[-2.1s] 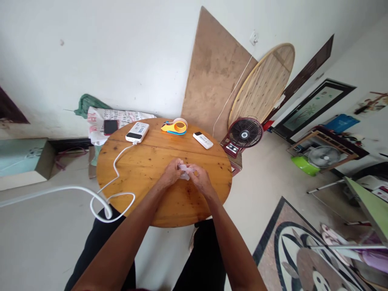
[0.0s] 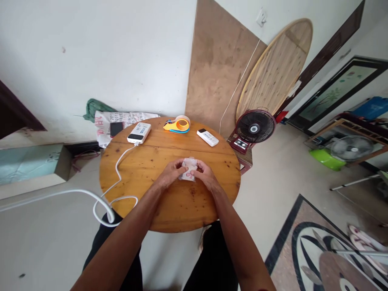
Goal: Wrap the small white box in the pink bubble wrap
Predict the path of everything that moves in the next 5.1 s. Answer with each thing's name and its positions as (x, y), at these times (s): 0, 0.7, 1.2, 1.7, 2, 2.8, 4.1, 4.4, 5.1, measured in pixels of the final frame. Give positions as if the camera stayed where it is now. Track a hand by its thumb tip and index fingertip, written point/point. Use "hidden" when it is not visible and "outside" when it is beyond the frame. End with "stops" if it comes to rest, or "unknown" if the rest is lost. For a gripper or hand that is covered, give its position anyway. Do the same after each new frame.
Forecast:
left hand: (190, 168)/(192, 162) (190, 167)/(189, 165) (190, 165)/(190, 163) (190, 165)/(190, 164) (190, 164)/(190, 166) (188, 162)/(190, 165) (185, 163)/(190, 162) stops

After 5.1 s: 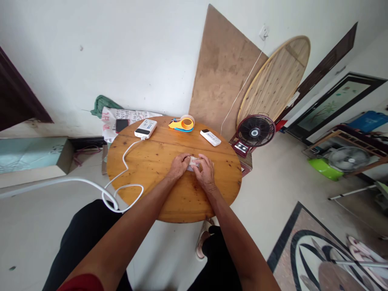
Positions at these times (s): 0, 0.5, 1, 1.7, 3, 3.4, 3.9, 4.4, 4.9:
left hand: (189, 157)/(193, 156) (189, 157)/(192, 155) (189, 157)/(191, 155) (184, 155)/(185, 151) (185, 155)/(185, 152) (186, 155)/(184, 153) (186, 156)/(184, 153) (186, 156)/(184, 153) (181, 154)/(180, 152)
right hand: (193, 165)/(194, 162) (193, 166)/(194, 161) (193, 165)/(197, 159) (193, 167)/(193, 162) (199, 164)/(194, 161) (198, 164)/(195, 160) (196, 164)/(193, 162) (203, 162)/(200, 160) (207, 160)/(204, 161)

